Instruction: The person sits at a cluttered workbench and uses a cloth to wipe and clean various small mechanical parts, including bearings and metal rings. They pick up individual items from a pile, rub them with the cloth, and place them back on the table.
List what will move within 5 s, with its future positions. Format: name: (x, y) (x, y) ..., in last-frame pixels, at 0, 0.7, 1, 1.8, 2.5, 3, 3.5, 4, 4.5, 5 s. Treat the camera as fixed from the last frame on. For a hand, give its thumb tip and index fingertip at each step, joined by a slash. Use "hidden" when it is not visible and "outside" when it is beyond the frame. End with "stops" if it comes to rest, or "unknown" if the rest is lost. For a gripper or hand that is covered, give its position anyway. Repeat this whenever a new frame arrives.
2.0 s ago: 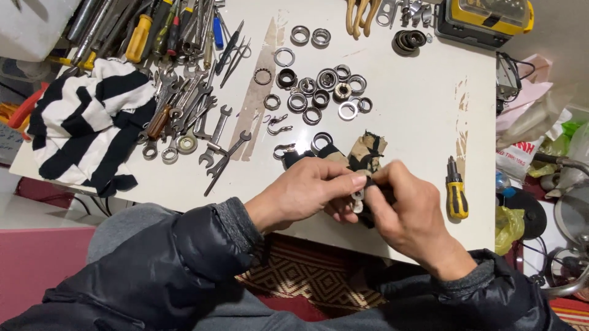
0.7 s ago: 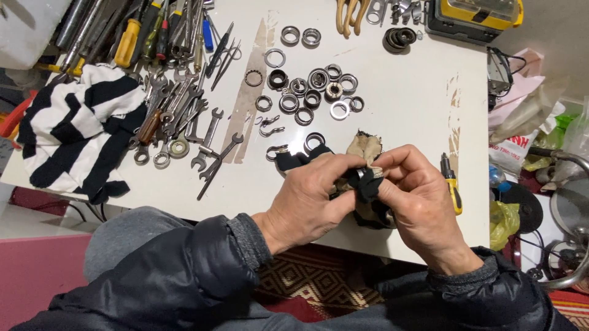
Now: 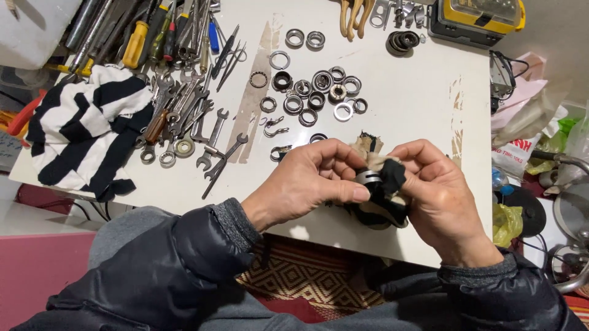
black and beige cloth: (385, 186) (376, 182) (372, 180) (367, 171) (367, 174) (373, 170) (375, 170) (382, 169) (388, 181) (377, 196)
small silver metal clamp: (369, 177) hidden hidden hidden hidden (378, 183) (385, 189) (375, 180) (365, 170) (363, 169)
left hand: (366, 197)/(364, 169) (366, 191)/(374, 174) (368, 183)/(375, 166) (359, 176)/(368, 169) (359, 178)/(370, 165) (374, 193)/(383, 178) (373, 196)/(382, 181) (371, 174)/(377, 175) (373, 185)/(366, 184) (362, 177)/(370, 160)
right hand: (388, 170)/(391, 159) (379, 170)/(370, 165) (381, 169)/(382, 160) (392, 183)/(372, 149) (395, 182)/(382, 143) (396, 162)/(386, 159) (404, 159)/(392, 169) (399, 167)/(386, 156) (414, 152)/(407, 143) (380, 183)/(376, 164)

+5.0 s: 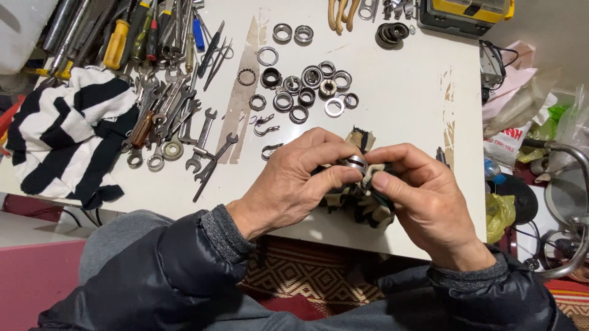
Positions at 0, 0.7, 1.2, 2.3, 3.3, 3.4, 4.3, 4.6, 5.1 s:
black and beige cloth: (370, 191) (367, 190) (374, 177) (358, 180) (365, 188) (364, 190) (367, 189) (365, 187) (366, 195)
small silver metal clamp: (355, 165) (357, 170) (353, 166) hidden (349, 161) (354, 164) (355, 181) (353, 172) (355, 181)
left hand: (354, 173)/(362, 155) (357, 179)/(364, 160) (354, 174)/(355, 157) (333, 143)/(335, 144) (352, 168)/(356, 153) (349, 172)/(356, 153) (359, 195)/(363, 171) (354, 180)/(359, 165) (351, 189)/(358, 170)
right hand: (373, 178)/(369, 159) (374, 178)/(375, 164) (401, 151)/(387, 133) (375, 162)/(370, 143) (372, 169)/(363, 163) (368, 178)/(362, 182) (374, 165)/(371, 183) (376, 160)/(368, 160) (373, 184)/(360, 175)

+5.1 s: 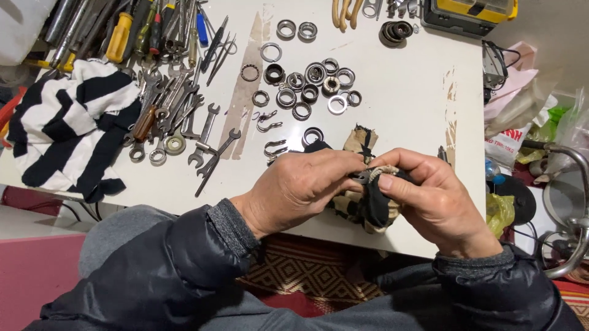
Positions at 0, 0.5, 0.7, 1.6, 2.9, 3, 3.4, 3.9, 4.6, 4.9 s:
black and beige cloth: (372, 191) (363, 192) (365, 191) (368, 186) (365, 183) (364, 183) (368, 186) (362, 189) (369, 175) (364, 178)
small silver metal clamp: (362, 177) (353, 180) (353, 177) (358, 171) (351, 158) (351, 160) (353, 169) (348, 158) (343, 144) (345, 143)
left hand: (358, 185)/(365, 165) (350, 186)/(364, 172) (349, 180)/(362, 169) (356, 182)/(361, 161) (349, 165)/(354, 148) (348, 168)/(355, 147) (354, 179)/(361, 158) (346, 184)/(360, 172) (349, 152)/(351, 145) (352, 150)/(353, 145)
right hand: (379, 180)/(366, 171) (371, 184)/(360, 176) (367, 178)/(369, 187) (371, 181)/(368, 154) (379, 163)/(370, 145) (375, 167)/(363, 163) (375, 170)/(370, 184) (358, 201)/(373, 218) (390, 154)/(373, 132) (367, 172)/(384, 142)

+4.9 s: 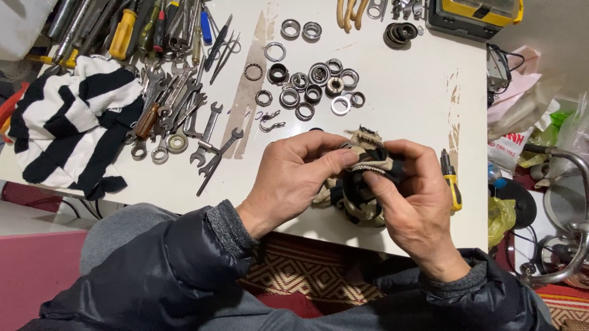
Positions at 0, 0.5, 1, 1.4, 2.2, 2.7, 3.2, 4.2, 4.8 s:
black and beige cloth: (365, 182) (367, 192) (380, 177) (374, 176) (377, 184) (383, 182) (375, 177) (380, 187) (369, 191)
small silver metal clamp: (348, 147) (372, 176) (353, 164) (357, 161) (364, 171) (364, 169) (358, 160) (366, 172) (360, 162)
left hand: (355, 154)/(355, 149) (363, 174)/(372, 149) (359, 175)/(366, 154) (364, 173)/(368, 154) (370, 182)/(376, 163) (367, 180)/(375, 162) (362, 172)/(367, 151) (368, 183)/(377, 163) (356, 168)/(365, 150)
right hand: (369, 176)/(387, 147) (372, 180)/(364, 170) (405, 153)/(390, 133) (386, 170)/(393, 153) (381, 167)/(366, 156) (394, 157)/(376, 156) (389, 166)/(396, 147) (385, 166)/(365, 158) (375, 182)/(353, 164)

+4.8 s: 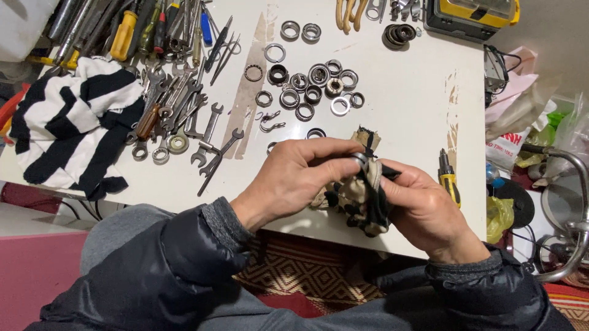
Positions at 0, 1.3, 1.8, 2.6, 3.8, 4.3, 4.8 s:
black and beige cloth: (368, 189) (374, 185) (366, 165) (373, 172) (360, 166) (370, 180) (368, 181)
small silver metal clamp: (359, 160) (363, 177) (364, 192) (343, 165) (355, 188) (360, 184) (355, 181)
left hand: (355, 166)/(364, 148) (364, 173)/(367, 161) (370, 178)/(367, 186) (344, 144)/(354, 148) (356, 173)/(357, 181) (365, 179)/(365, 164) (358, 162)/(359, 144)
right hand: (373, 180)/(351, 163) (363, 182)/(374, 163) (374, 181)/(377, 180) (397, 178)/(394, 152) (363, 181)/(367, 170) (366, 182)/(366, 167) (372, 177)/(372, 158)

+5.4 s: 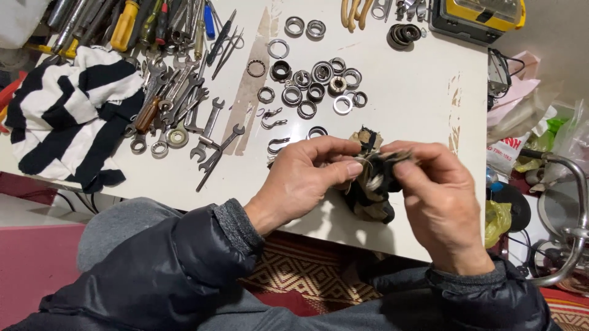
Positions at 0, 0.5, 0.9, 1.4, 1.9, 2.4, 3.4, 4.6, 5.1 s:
black and beige cloth: (375, 180) (374, 185) (367, 173) (370, 177) (369, 180) (371, 181) (364, 178) (365, 174) (375, 182)
small silver metal clamp: (364, 171) (375, 187) (375, 177) (367, 186) (361, 179) (359, 183) hidden (364, 195) (356, 171)
left hand: (358, 169)/(360, 151) (363, 187)/(364, 181) (378, 187)/(366, 173) (370, 174)/(373, 170) (366, 172)/(375, 160) (366, 164)/(364, 162) (372, 179)/(370, 159) (366, 182)/(361, 174) (359, 162)/(355, 156)
right hand: (399, 168)/(402, 156) (382, 185)/(379, 160) (382, 182)/(376, 166) (375, 175)/(385, 157) (376, 181)/(381, 165) (369, 181)/(370, 166) (367, 192)/(368, 178) (376, 185)/(378, 181) (396, 175)/(400, 160)

